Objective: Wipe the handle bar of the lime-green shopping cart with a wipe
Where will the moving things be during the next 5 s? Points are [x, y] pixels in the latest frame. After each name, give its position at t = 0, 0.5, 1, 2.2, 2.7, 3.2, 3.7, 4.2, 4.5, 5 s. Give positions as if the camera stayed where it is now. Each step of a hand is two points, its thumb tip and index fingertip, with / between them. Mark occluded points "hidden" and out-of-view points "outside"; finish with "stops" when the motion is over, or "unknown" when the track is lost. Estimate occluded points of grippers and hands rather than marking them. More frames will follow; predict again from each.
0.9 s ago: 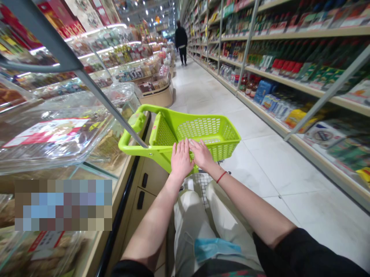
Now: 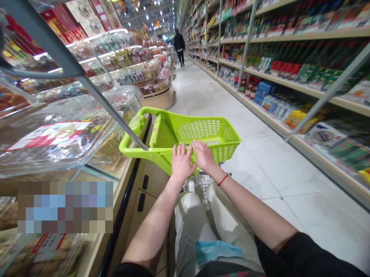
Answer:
white wipe: [195, 144] [217, 144] [200, 145] [202, 145] [228, 142] [199, 145] [215, 144] [198, 146] [214, 144] [229, 142]
right hand: [199, 156]/[193, 143] [223, 150]/[214, 141] [205, 155]/[198, 143] [208, 155]/[198, 144] [229, 151]/[225, 139] [203, 157]/[197, 144] [218, 154]/[211, 142] [202, 158]/[194, 146] [220, 155]/[211, 143] [232, 151]/[225, 141]

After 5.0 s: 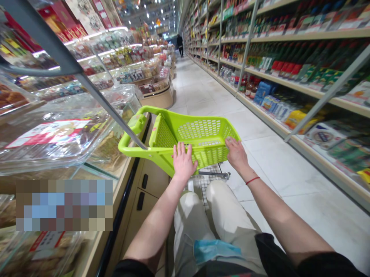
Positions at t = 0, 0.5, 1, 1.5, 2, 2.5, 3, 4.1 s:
white wipe: [228, 142] [212, 143] [235, 140] [215, 143] [237, 140] [222, 142] [228, 142] [211, 143]
left hand: [196, 160]/[190, 145] [204, 162]/[203, 144] [206, 163]/[203, 144] [207, 164]/[204, 145] [207, 164]/[203, 145] [207, 164]/[204, 145] [207, 164]/[203, 144] [194, 164]/[185, 143]
right hand: [232, 151]/[225, 140] [218, 153]/[210, 143] [239, 150]/[232, 139] [222, 154]/[212, 143] [238, 150]/[233, 138] [224, 153]/[219, 139] [233, 153]/[224, 140] [217, 154]/[208, 143]

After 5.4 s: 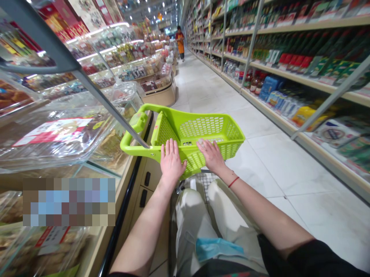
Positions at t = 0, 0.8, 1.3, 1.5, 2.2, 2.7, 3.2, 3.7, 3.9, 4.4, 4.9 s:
white wipe: [200, 143] [170, 146] [193, 146] [191, 145] [167, 151] [172, 151] [175, 150] [169, 150] [167, 148] [190, 147] [180, 146]
left hand: [185, 160]/[175, 141] [175, 158]/[164, 141] [170, 158]/[162, 142] [169, 158]/[162, 141] [166, 158]/[158, 139] [162, 160]/[157, 139] [161, 159]/[156, 139] [165, 158]/[163, 142] [164, 157]/[162, 142] [165, 159]/[162, 142] [176, 157]/[175, 141]
right hand: [207, 154]/[197, 143] [178, 157]/[168, 144] [200, 156]/[189, 145] [197, 157]/[187, 145] [175, 156]/[163, 146] [178, 153]/[171, 142] [181, 150]/[174, 144] [172, 152]/[168, 141] [167, 151]/[164, 142] [193, 149]/[185, 143] [184, 149]/[176, 143]

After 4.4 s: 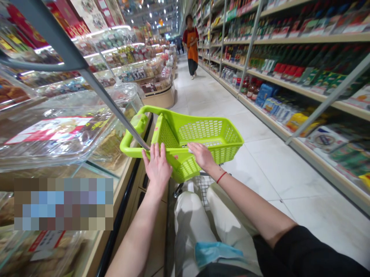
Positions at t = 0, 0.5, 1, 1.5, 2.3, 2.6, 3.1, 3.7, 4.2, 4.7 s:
white wipe: [190, 148] [181, 147] [198, 146] [189, 150] [180, 144] [182, 146] [182, 145] [200, 145] [188, 146] [191, 145]
left hand: [166, 160]/[163, 143] [176, 159]/[176, 143] [178, 160]/[176, 143] [178, 160]/[176, 143] [181, 158]/[177, 144] [178, 160]/[176, 143] [180, 160]/[177, 144] [178, 162]/[176, 143] [178, 161]/[176, 143] [179, 162]/[179, 144]
right hand: [193, 151]/[186, 145] [185, 151]/[177, 144] [201, 153]/[193, 144] [192, 144]/[186, 137] [181, 150]/[175, 143] [188, 154]/[179, 145] [185, 154]/[178, 145] [202, 155]/[195, 144] [195, 155]/[185, 146] [197, 157]/[190, 144]

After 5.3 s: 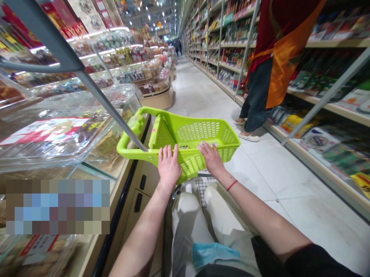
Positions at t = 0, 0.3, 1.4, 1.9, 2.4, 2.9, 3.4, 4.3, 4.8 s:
white wipe: [201, 146] [192, 146] [202, 147] [215, 144] [212, 144] [207, 146] [227, 143] [232, 143] [215, 145]
left hand: [175, 163]/[176, 145] [176, 163]/[176, 146] [175, 163]/[176, 147] [193, 164]/[193, 144] [197, 165]/[198, 146] stops
right hand: [209, 157]/[198, 147] [198, 160]/[189, 146] [212, 158]/[199, 147] [218, 155]/[211, 144] [220, 156]/[209, 145] [213, 159]/[204, 145] [231, 155]/[222, 143] [237, 155]/[228, 142] [222, 159]/[212, 145]

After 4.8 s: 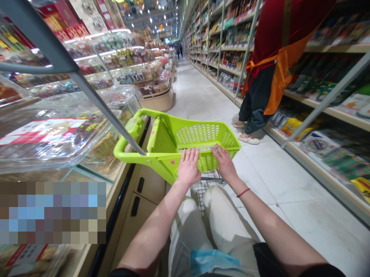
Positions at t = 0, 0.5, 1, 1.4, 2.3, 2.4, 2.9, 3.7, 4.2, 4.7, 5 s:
white wipe: [214, 148] [236, 146] [231, 145] [227, 147] [224, 146] [227, 145] [228, 145] [228, 146] [204, 149] [183, 151] [197, 151]
right hand: [222, 162]/[211, 148] [238, 158]/[233, 143] [237, 158]/[227, 145] [228, 161]/[222, 144] [228, 160]/[221, 145] [233, 158]/[223, 145] [227, 160]/[223, 143] [227, 159]/[223, 144] [210, 162]/[200, 148] [190, 164]/[181, 149] [205, 162]/[193, 151]

